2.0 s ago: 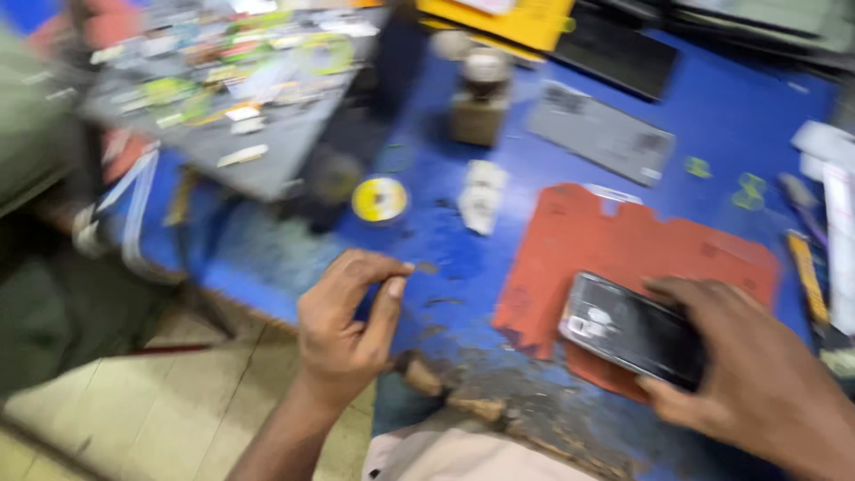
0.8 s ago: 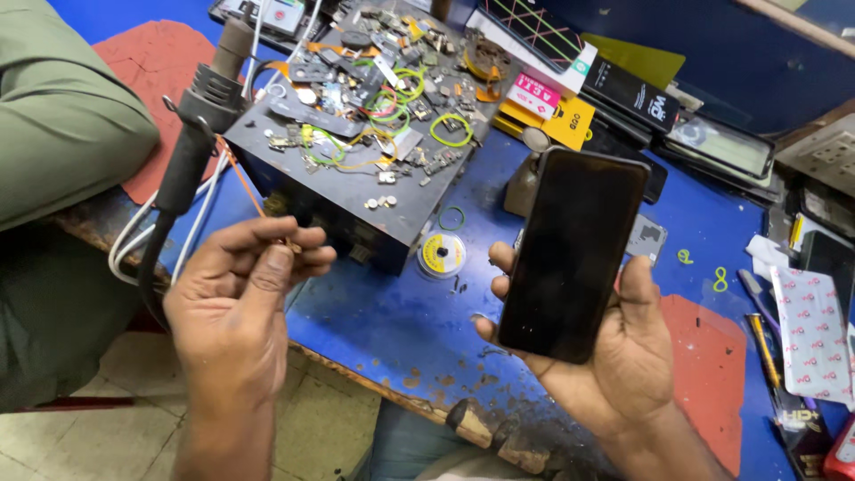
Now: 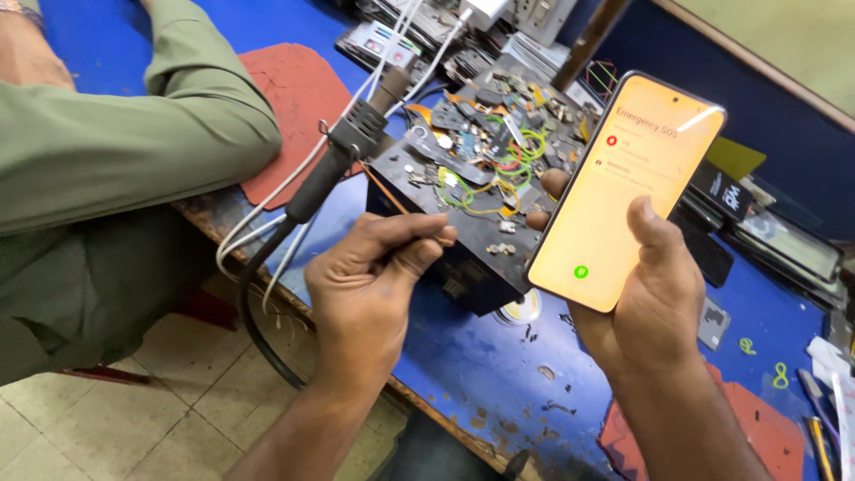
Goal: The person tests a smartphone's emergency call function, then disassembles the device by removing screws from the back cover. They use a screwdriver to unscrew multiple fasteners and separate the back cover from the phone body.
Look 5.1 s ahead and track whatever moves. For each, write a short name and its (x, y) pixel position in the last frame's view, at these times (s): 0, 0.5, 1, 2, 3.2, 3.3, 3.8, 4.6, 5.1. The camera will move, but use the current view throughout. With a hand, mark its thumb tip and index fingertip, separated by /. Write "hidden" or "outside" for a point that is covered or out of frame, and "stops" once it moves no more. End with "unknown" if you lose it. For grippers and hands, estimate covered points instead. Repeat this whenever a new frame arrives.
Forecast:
smartphone: (625, 190) (560, 147) (535, 152) (554, 146) (730, 411) (761, 441) outside (808, 466) (711, 439)
tiny square phone component: (444, 240) (435, 200) (439, 188) (443, 183) hidden hidden hidden (677, 314) (677, 314)
left hand: (437, 243)/(438, 222) (431, 204)/(431, 194) (437, 195)/(431, 183) (440, 195)/(433, 186) (573, 353)/(580, 349) (603, 370)/(610, 368) (706, 404)/(697, 408) (777, 435)/(780, 349) (740, 450)/(675, 345)
right hand: (649, 202)/(594, 161) (580, 143)/(555, 119) (547, 149)/(531, 131) (539, 172)/(546, 140) (645, 392)/(657, 380) (679, 411)/(693, 400) outside outside/(806, 447) outside/(762, 467)

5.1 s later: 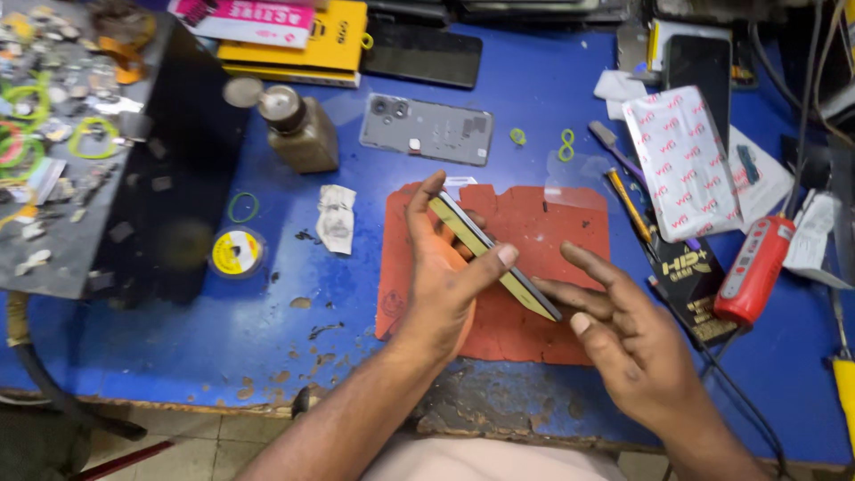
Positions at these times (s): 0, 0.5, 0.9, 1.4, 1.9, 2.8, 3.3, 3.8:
smartphone: (494, 257) (491, 261) (493, 266) (494, 258) (498, 256) (515, 271) (535, 262) (516, 261)
black phone midframe: (500, 253) (495, 256) (498, 261) (502, 252) (509, 239) (516, 247) (546, 252) (517, 245)
left hand: (509, 256)/(438, 177) (506, 261)/(436, 187) (507, 263)/(441, 191) (505, 267)/(446, 186) (546, 284)/(481, 203) (570, 303)/(507, 228) (516, 285)/(542, 215) (526, 280)/(576, 214)
right hand: (575, 317)/(570, 247) (563, 332)/(585, 261) (559, 331)/(581, 280) (550, 308)/(570, 231) (519, 269)/(551, 199) (538, 262)/(547, 228) (583, 272)/(576, 239) (568, 250)/(578, 249)

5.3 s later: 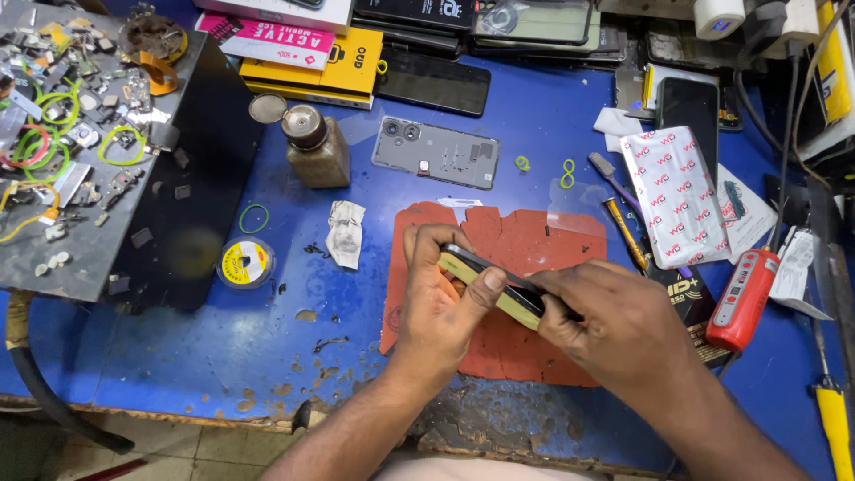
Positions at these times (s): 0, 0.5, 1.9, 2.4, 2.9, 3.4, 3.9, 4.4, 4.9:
smartphone: (505, 289) (473, 286) (468, 306) (479, 318) (501, 356) (494, 372) (498, 375) (494, 381) (495, 383)
black phone midframe: (510, 279) (478, 280) (537, 229) (570, 229) (564, 224) stops
left hand: (501, 273)/(467, 244) (486, 293)/(453, 209) (465, 303)/(444, 224) (473, 300)/(473, 244) (504, 320)/(511, 241) (500, 339)/(518, 256) (507, 348)/(529, 254) stops
right hand: (549, 301)/(540, 282) (515, 321)/(499, 280) (573, 238)/(575, 196) (586, 219)/(596, 171) (551, 295)/(541, 276) (517, 343)/(495, 305) (524, 337)/(502, 316) (523, 336)/(499, 312) (554, 311)/(531, 271)

